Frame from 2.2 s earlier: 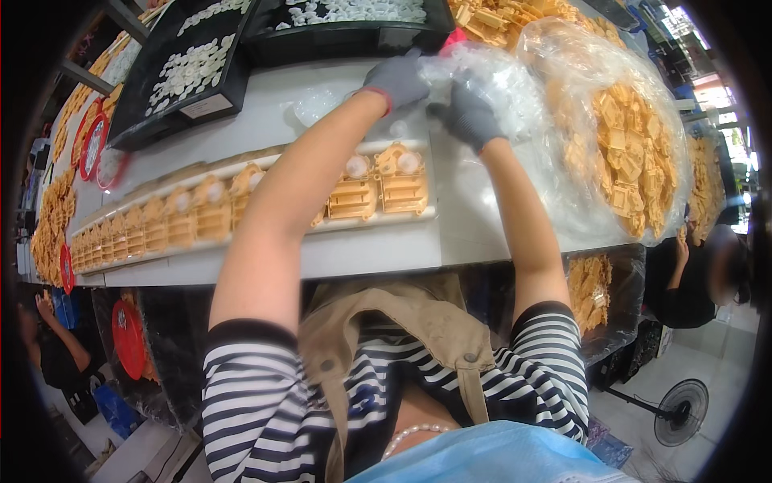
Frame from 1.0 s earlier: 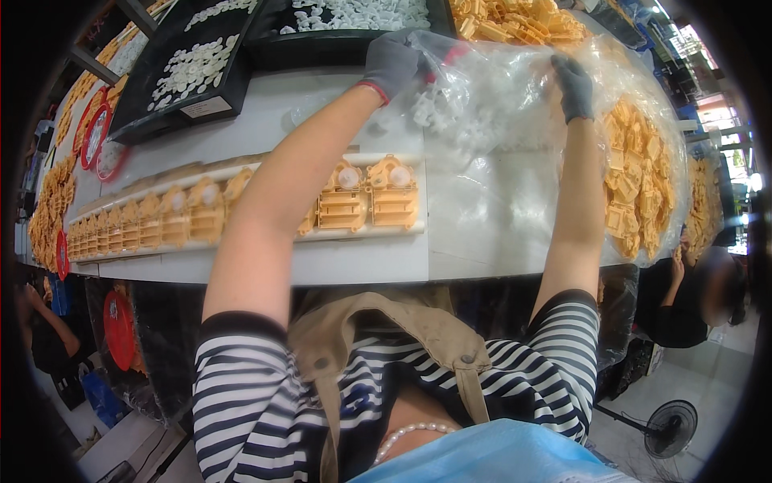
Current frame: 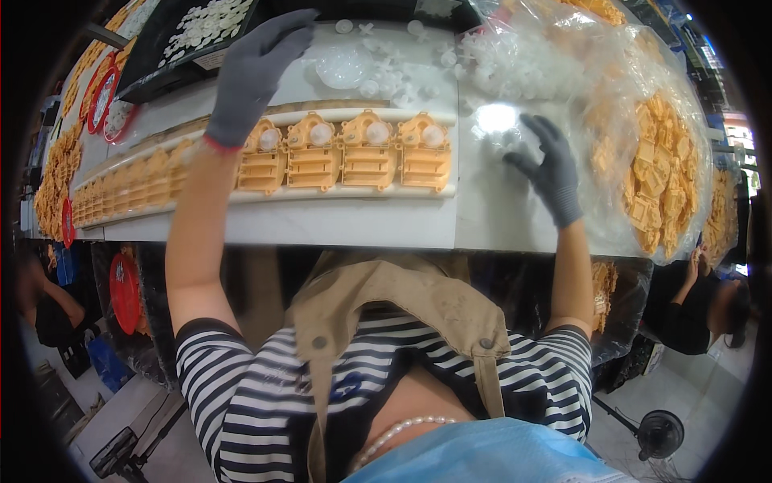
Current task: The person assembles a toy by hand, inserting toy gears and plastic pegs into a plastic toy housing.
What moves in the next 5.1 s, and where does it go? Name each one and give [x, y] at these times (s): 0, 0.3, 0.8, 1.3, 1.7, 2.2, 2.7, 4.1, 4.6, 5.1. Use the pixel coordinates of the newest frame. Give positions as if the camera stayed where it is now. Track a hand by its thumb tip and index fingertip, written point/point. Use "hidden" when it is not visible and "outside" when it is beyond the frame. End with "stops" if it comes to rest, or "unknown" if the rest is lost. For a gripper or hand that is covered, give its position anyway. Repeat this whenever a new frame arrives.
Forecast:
translucent white gear: hidden hidden hidden hidden hidden [363, 31] hidden hidden [166, 157] [166, 157]
left hand: [309, 37]/[315, 17] [209, 139]/[208, 118] [230, 191]/[224, 179] [236, 193]/[229, 180] [235, 193]/[228, 180] [237, 190]/[230, 177] [230, 192]/[220, 181] [195, 176]/[166, 168] [193, 181]/[165, 171] [191, 183]/[164, 173]
right hand: [520, 144]/[527, 117] [504, 152]/[509, 131] [410, 69]/[401, 63] [378, 47]/[373, 50] [365, 63]/[366, 57] [377, 42]/[374, 36] [333, 14]/[318, 15] [186, 144]/[183, 140] [261, 69]/[262, 64] [327, 34]/[320, 31]

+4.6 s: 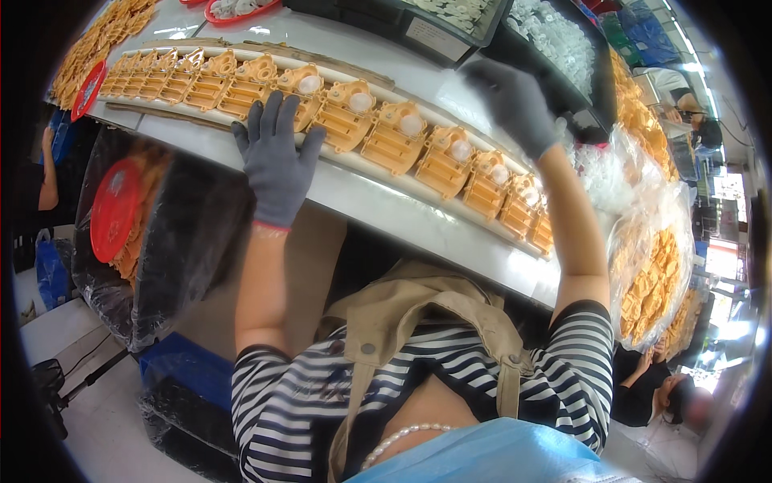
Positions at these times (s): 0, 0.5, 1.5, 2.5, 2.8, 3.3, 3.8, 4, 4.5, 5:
translucent white gear: hidden hidden hidden [278, 62] [276, 64] [271, 68] [267, 73] stops
left hand: [321, 129]/[293, 97] [317, 130]/[292, 98] [313, 126]/[294, 95] [307, 114]/[264, 89] [305, 111]/[262, 87] [315, 106]/[273, 82] [296, 113]/[261, 86] [290, 115]/[256, 90] stops
right hand: [469, 79]/[464, 73] [511, 85]/[504, 77] [534, 117]/[531, 111] [291, 59]/[287, 54] [286, 62]/[281, 60] [297, 62]/[288, 57] [531, 83]/[520, 75] [519, 94]/[517, 90] [535, 120]/[532, 117] [530, 120]/[523, 115]

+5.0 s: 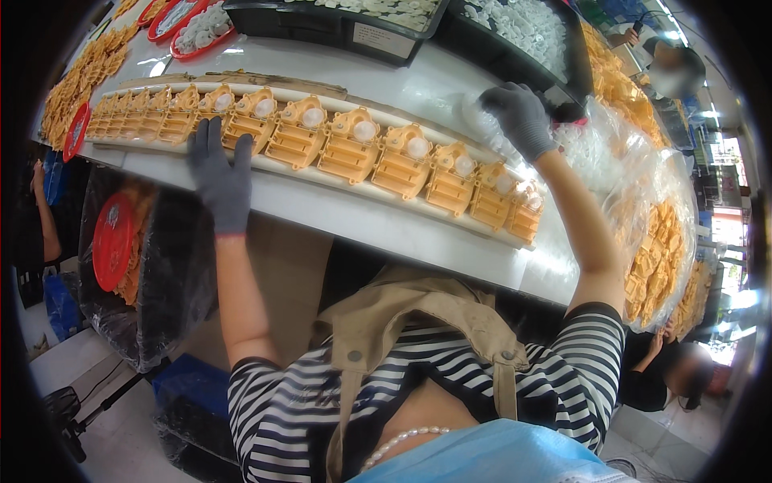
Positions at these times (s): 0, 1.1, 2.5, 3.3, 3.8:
translucent white gear: hidden [259, 91] [189, 102] stops
left hand: [247, 138]/[216, 120] [202, 132]/[169, 123] [211, 131]/[177, 119] [282, 151]/[248, 119] [276, 153]/[241, 128]
right hand: [494, 105]/[487, 101] [270, 89]/[272, 87] [265, 63]/[255, 52] [513, 27]/[517, 30] [501, 55]/[499, 54]

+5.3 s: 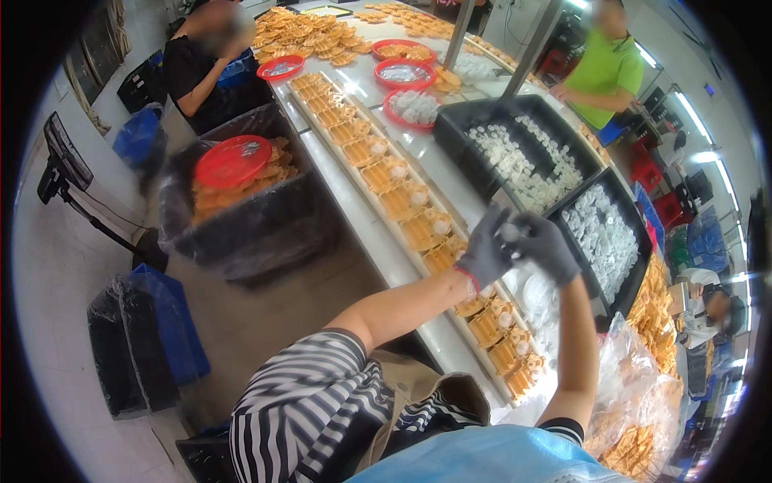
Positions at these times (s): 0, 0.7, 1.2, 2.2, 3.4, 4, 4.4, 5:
handful of white pegged gears: [511, 232] [450, 212] [402, 205] [356, 196] [369, 178] [388, 188] [395, 194] [394, 203]
small white pegged gear: hidden hidden hidden [406, 140] [386, 144] [381, 138] stops
left hand: [495, 205]/[511, 211] [435, 187]/[445, 187] [388, 183]/[404, 180] [345, 176]/[356, 171] [354, 160]/[370, 155] [373, 168]/[396, 165] [388, 168]/[409, 166] [382, 176]/[405, 173]
right hand: [510, 240]/[511, 229] [502, 171]/[480, 178] [516, 245]/[514, 234] [416, 151]/[409, 133] [389, 148]/[388, 138] [403, 185]/[398, 172] [397, 183]/[403, 182] [418, 162]/[415, 153]

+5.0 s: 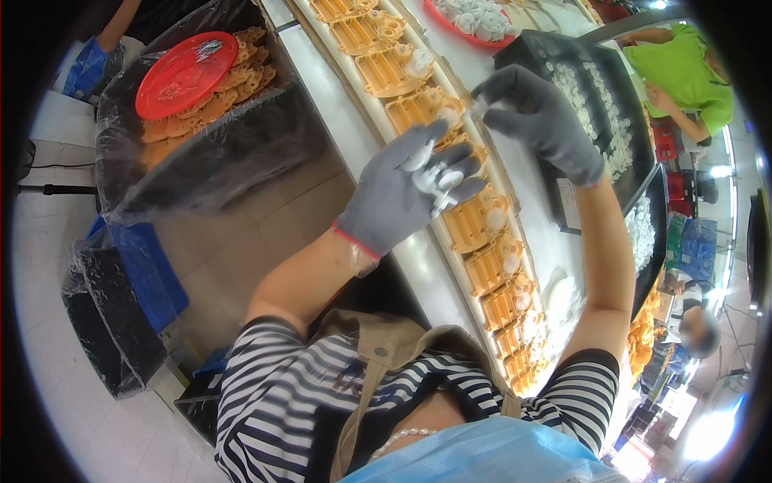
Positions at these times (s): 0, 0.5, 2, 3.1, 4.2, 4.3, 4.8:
handful of white pegged gears: [434, 178] [429, 181] [402, 151] stops
small white pegged gear: [478, 109] [457, 102] [454, 103] stops
left hand: [421, 130]/[456, 127] [414, 143]/[445, 129] [376, 113]/[411, 106] [378, 111]/[411, 106] [373, 115]/[413, 108] stops
right hand: [485, 118]/[481, 99] [463, 106]/[458, 87] [461, 108]/[456, 89] [463, 106]/[454, 85] [464, 106]/[447, 78] [464, 105]/[446, 77] [462, 106]/[455, 91]

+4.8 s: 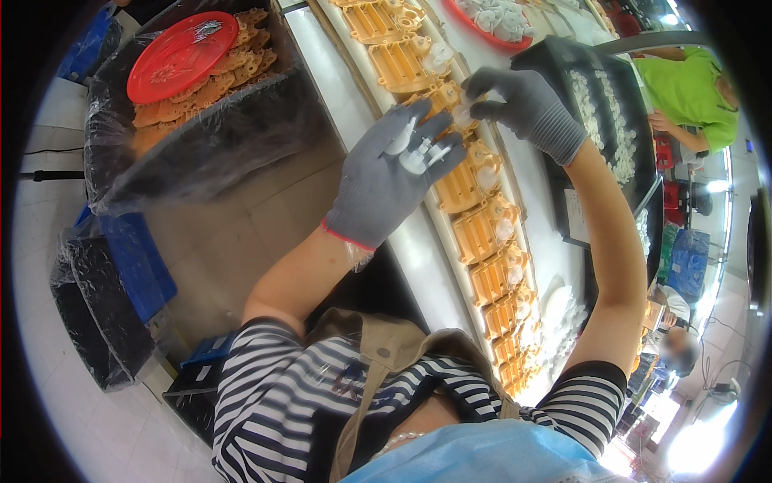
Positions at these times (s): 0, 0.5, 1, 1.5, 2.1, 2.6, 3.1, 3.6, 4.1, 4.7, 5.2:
handful of white pegged gears: [416, 151] [417, 150] [417, 149] [434, 189] [433, 215] [433, 215] [433, 216] [455, 211] [476, 252] [459, 250] [459, 250]
small white pegged gear: hidden hidden hidden [458, 188] [511, 162] [496, 157] [489, 157] [496, 165] stops
left hand: [387, 112]/[428, 105] [387, 111]/[429, 106] [392, 113]/[431, 105] [418, 152]/[461, 147] [429, 179]/[461, 177] [426, 176]/[462, 175] [427, 177]/[462, 176] [454, 180]/[483, 180] [472, 229]/[504, 226] [461, 229]/[489, 227] [462, 230]/[490, 226]
right hand: [478, 107]/[471, 91] [480, 104]/[468, 83] [483, 104]/[473, 77] [469, 207]/[476, 194] [522, 164]/[518, 149] [507, 162]/[499, 147] [499, 168]/[494, 148] [492, 253]/[486, 246] [509, 274]/[510, 267] [515, 217]/[510, 201] [515, 219]/[511, 198]

